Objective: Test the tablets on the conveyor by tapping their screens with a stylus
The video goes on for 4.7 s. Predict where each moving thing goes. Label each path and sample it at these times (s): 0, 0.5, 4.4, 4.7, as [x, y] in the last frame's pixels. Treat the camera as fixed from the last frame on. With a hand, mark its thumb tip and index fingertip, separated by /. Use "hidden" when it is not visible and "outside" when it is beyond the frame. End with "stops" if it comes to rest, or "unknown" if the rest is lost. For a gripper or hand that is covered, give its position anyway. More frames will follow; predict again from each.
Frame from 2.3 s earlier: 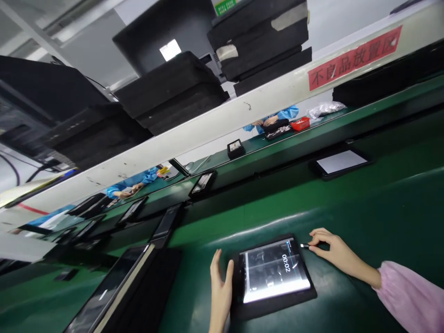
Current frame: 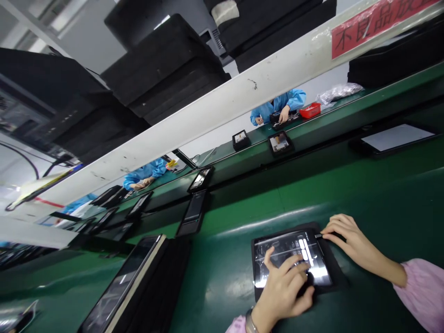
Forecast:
black cable plug with metal tip: [324, 235] [324, 235] [356, 220] [346, 245]
black tablet on foam tray: hidden hidden [275, 257] [283, 263]
left hand: [311, 287]/[308, 285] [320, 291]/[305, 264] [244, 285]/[234, 271] unknown
right hand: [324, 233]/[323, 238] [324, 231]/[323, 237] [366, 221]/[354, 222] [344, 247]/[349, 254]

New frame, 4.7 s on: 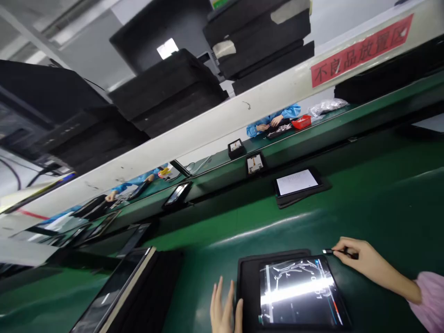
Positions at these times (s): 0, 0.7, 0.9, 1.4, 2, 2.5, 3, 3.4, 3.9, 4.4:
black cable plug with metal tip: [337, 252] [343, 266] [342, 264] [333, 265] [334, 269] [330, 275] [333, 273] [334, 272] [339, 267] [339, 263]
black tablet on foam tray: [277, 273] [300, 291] [302, 289] [297, 296] stops
right hand: [335, 253]/[341, 260] [339, 264]/[348, 275] [338, 261]/[339, 271] [331, 265]/[338, 274] [331, 268]/[337, 275] [329, 274]/[340, 284] [331, 274]/[340, 285] [332, 269]/[342, 283] [334, 265]/[345, 275] [333, 265]/[336, 272]

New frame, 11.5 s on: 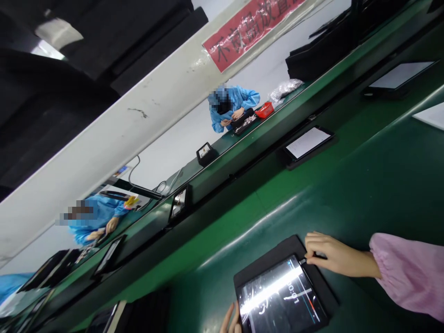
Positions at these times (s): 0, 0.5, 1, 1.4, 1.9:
right hand: [303, 255]/[315, 263] [305, 253]/[305, 253] [307, 255]/[311, 262] [308, 251]/[306, 257] [309, 248]/[308, 256]

